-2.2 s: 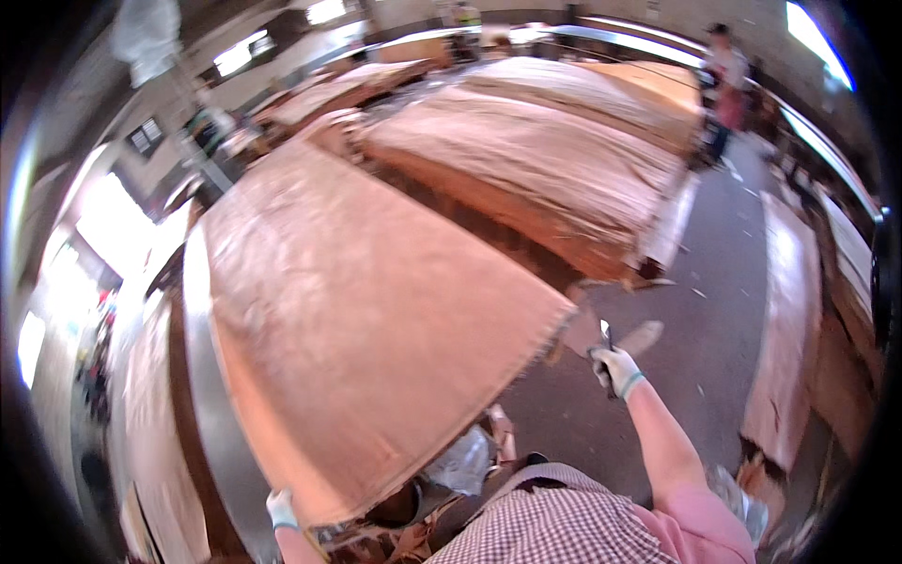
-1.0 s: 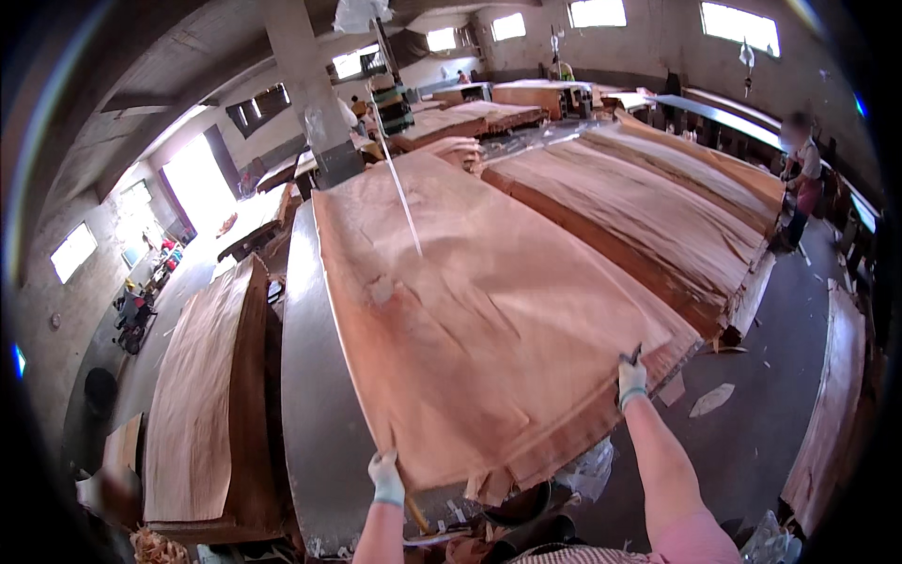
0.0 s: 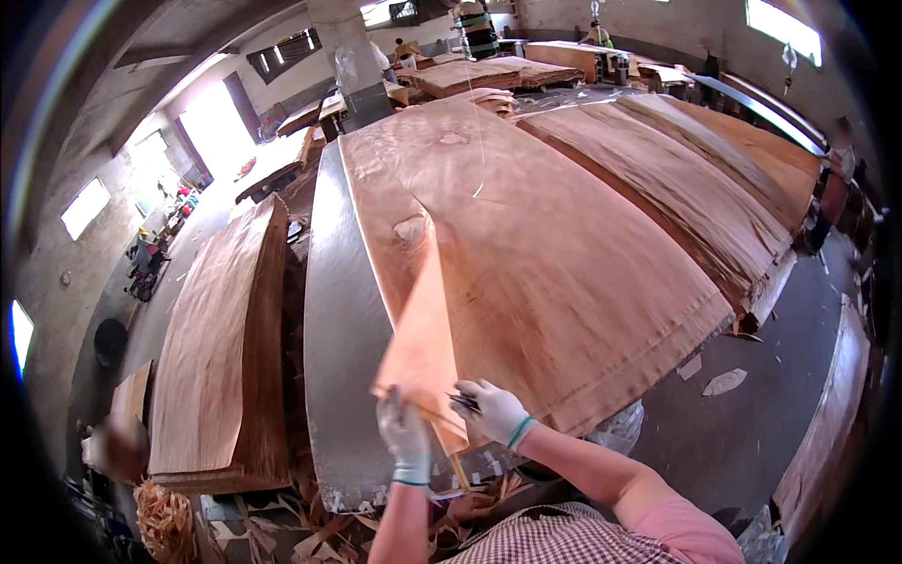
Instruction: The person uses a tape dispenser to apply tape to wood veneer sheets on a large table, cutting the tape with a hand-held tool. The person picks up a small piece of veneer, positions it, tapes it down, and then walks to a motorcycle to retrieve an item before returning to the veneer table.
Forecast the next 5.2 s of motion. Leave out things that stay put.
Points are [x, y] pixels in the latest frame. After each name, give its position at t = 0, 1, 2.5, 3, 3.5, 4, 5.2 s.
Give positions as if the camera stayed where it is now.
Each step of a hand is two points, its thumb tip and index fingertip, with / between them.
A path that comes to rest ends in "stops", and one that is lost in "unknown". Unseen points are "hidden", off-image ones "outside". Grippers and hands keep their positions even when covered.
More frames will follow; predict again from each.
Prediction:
large veneer sheet with a hole: [493, 254] [467, 276] [502, 258] [501, 261] [465, 274] [463, 290] [452, 246]
dark utility knife: [465, 402] [464, 456] [533, 413] [534, 409] [568, 409] [573, 400] outside
long bamboo stick: [459, 471] [404, 301] [482, 263] [490, 267] [476, 268] [486, 275] [553, 229]
left hand: [402, 403]/[397, 390] [348, 472]/[360, 464] [356, 433]/[365, 431] [356, 436]/[364, 432] [416, 467]/[420, 470] [424, 463]/[432, 466] outside
right hand: [462, 411]/[467, 391] [458, 463]/[459, 450] [516, 421]/[513, 427] [521, 403]/[513, 404] [549, 421]/[549, 417] [557, 410]/[555, 404] outside

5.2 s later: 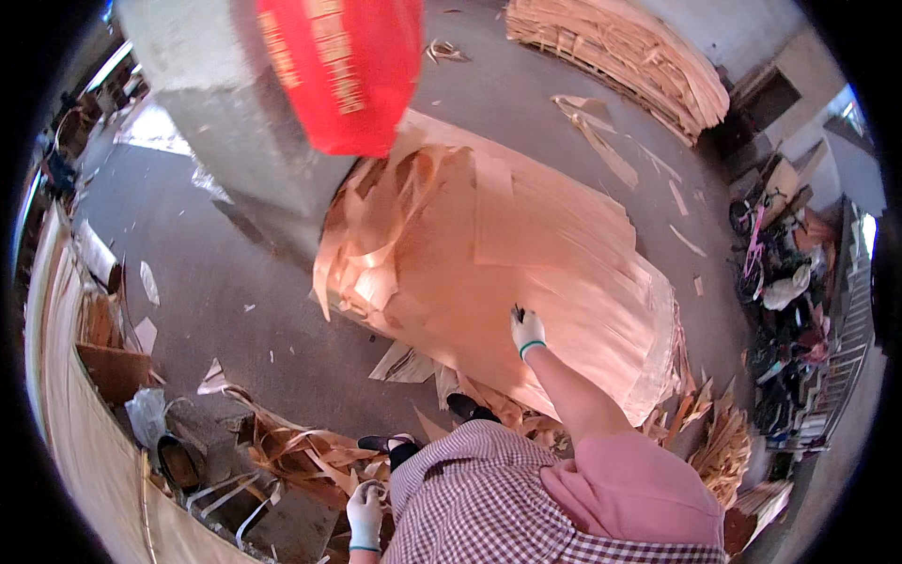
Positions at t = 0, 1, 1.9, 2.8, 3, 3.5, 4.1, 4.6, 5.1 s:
dark utility knife: [519, 313] [494, 292] outside hidden hidden outside outside outside outside
narrow ragged veneer scrap: [496, 219] [506, 219] outside hidden hidden outside hidden outside [353, 555]
left hand: [376, 489]/[380, 485] [456, 519]/[458, 514] outside unknown
right hand: [509, 315]/[516, 316] [494, 297]/[496, 290] outside unknown

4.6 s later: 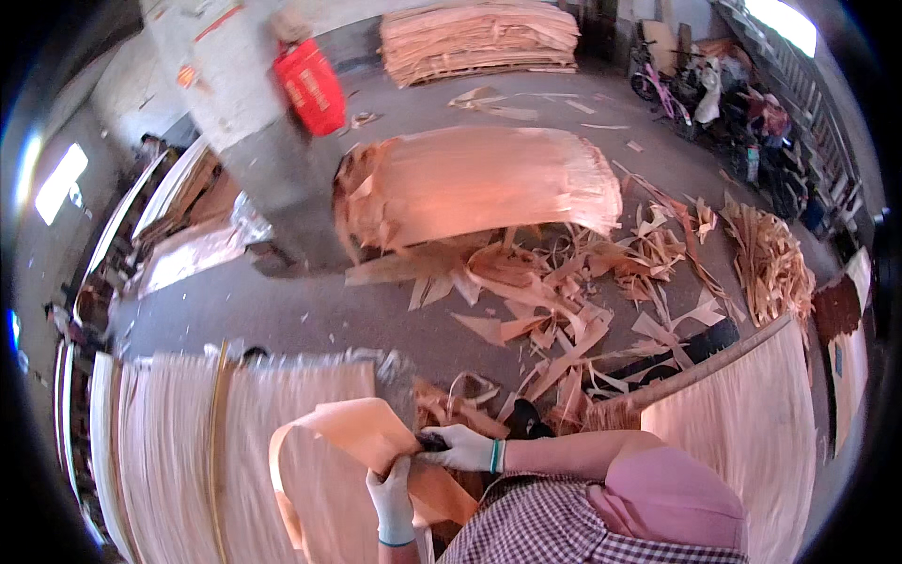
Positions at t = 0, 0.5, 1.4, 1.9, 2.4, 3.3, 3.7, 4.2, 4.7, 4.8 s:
dark utility knife: [431, 443] [455, 280] [495, 177] [498, 164] [487, 148] [463, 152] [428, 276] [311, 418] [413, 538] [409, 546]
narrow ragged veneer scrap: [359, 427] [386, 294] [382, 165] [407, 141] [407, 141] [407, 141] hidden hidden hidden hidden
wide rectangular veneer piece: [486, 169] [486, 169] [486, 169] [486, 169] [471, 168] [429, 154] [368, 245] [355, 560] outside outside
left hand: [405, 458]/[398, 445] [442, 306]/[426, 298] [366, 148]/[362, 154] [392, 269]/[398, 272] [450, 258]/[451, 260] [452, 250]/[448, 253] [383, 287]/[368, 298] outside outside unknown
right hand: [420, 457]/[413, 434] [450, 284]/[442, 280] [492, 175]/[493, 177] [489, 164]/[489, 163] [485, 154]/[488, 141] [462, 157]/[452, 157] [440, 285]/[421, 293] [318, 433]/[302, 438] [421, 535]/[425, 547] [436, 555]/[437, 560]

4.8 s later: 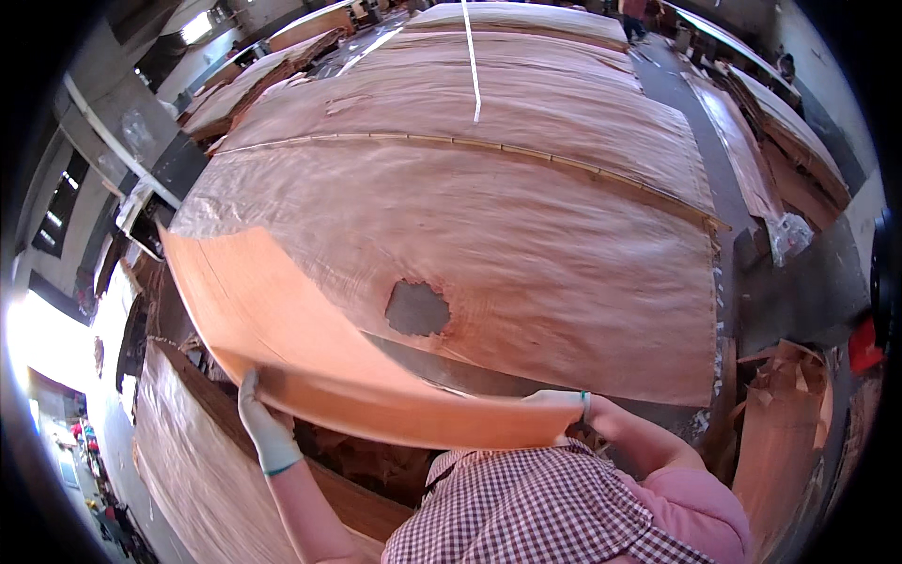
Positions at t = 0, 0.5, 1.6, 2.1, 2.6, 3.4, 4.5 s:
dark utility knife: [535, 398] [500, 361] [558, 310] [542, 315] [535, 315] [374, 299] [372, 260]
wide rectangular veneer piece: [331, 360] [412, 286] [414, 274] stops
left hand: [249, 372]/[259, 358] [332, 203]/[327, 201] [342, 272]/[343, 270] [349, 301]/[335, 302] [349, 310]/[319, 308] [364, 279]/[361, 260] [370, 286]/[345, 246]
right hand: [518, 424]/[502, 416] [531, 331]/[498, 335] [539, 302]/[543, 304] [524, 314]/[534, 318] [520, 313]/[532, 316] [371, 307]/[384, 310] [384, 260]/[390, 260]

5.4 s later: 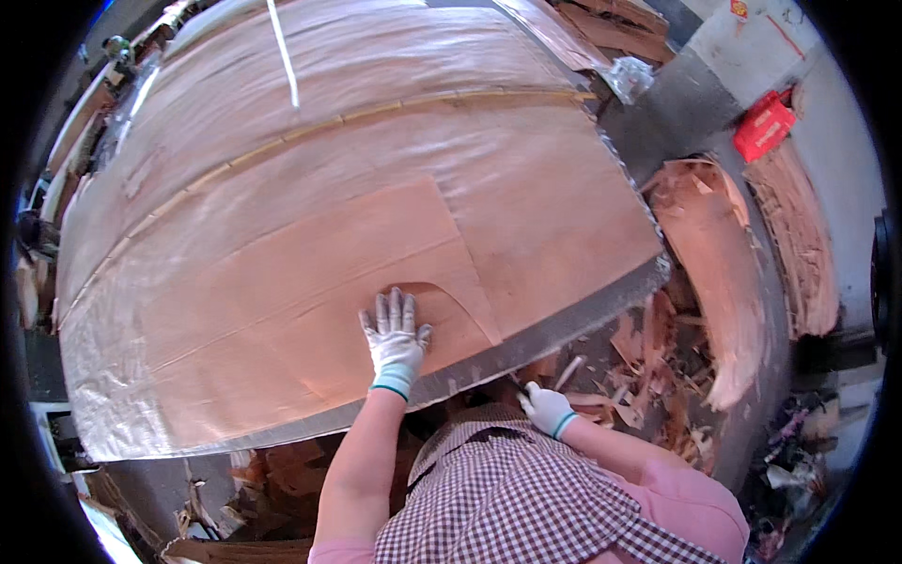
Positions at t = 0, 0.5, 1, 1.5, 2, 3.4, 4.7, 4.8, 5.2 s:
dark utility knife: [523, 391] [429, 321] [435, 322] [434, 326] [346, 64] [289, 240] [373, 121] [388, 98] [433, 301]
wide rectangular veneer piece: [317, 303] [299, 283] [311, 271] [179, 254] [233, 239] [159, 302] stops
long white tape strip: [285, 56] [285, 56] [285, 56] [285, 56] [285, 56] [229, 33] outside outside [282, 67]
left hand: [427, 329]/[408, 297] [299, 307]/[290, 277] [237, 286]/[230, 260] [111, 239]/[105, 228] [272, 261]/[258, 235] [231, 15]/[257, 23] [284, 191]/[265, 143] [270, 205]/[270, 169] [300, 274]/[367, 293]
right hand: [515, 388]/[526, 384] [416, 317]/[416, 332] [422, 313]/[420, 326] [421, 320]/[420, 330] [325, 63]/[327, 69] [264, 250]/[261, 197] [327, 81]/[329, 97] [351, 74]/[342, 88] [400, 288]/[383, 286]

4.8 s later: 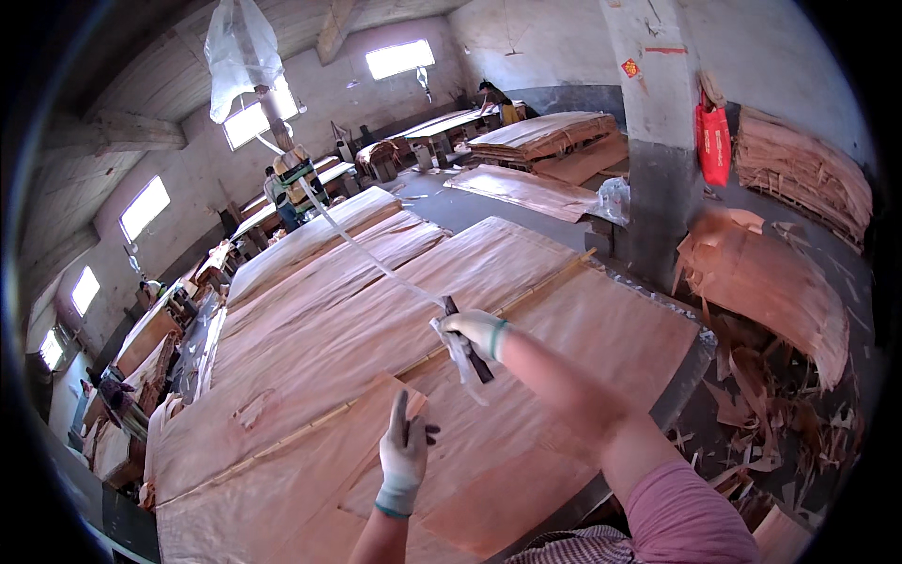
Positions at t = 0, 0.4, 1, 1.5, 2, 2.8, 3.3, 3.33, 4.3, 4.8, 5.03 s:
dark utility knife: [465, 340] [535, 441] [524, 534] outside outside outside outside outside outside outside [485, 563]
long white tape strip: [381, 268] [408, 341] [419, 374] [352, 317] [340, 369] [367, 355] stops
short white tape piece: hidden hidden hidden [469, 562] [502, 552] outside outside outside [437, 545] [476, 559] outside
left hand: [419, 419]/[409, 400] [449, 455]/[494, 459] [383, 405]/[397, 388] [359, 394]/[359, 383] [355, 471]/[333, 456] [356, 532]/[316, 496] outside outside [416, 498]/[398, 485] [436, 528]/[430, 508] [468, 550]/[466, 532]
right hand: [438, 332]/[436, 342] [514, 440]/[504, 445] [502, 524]/[483, 498] outside outside/[495, 552] outside outside outside outside [476, 563]/outside outside

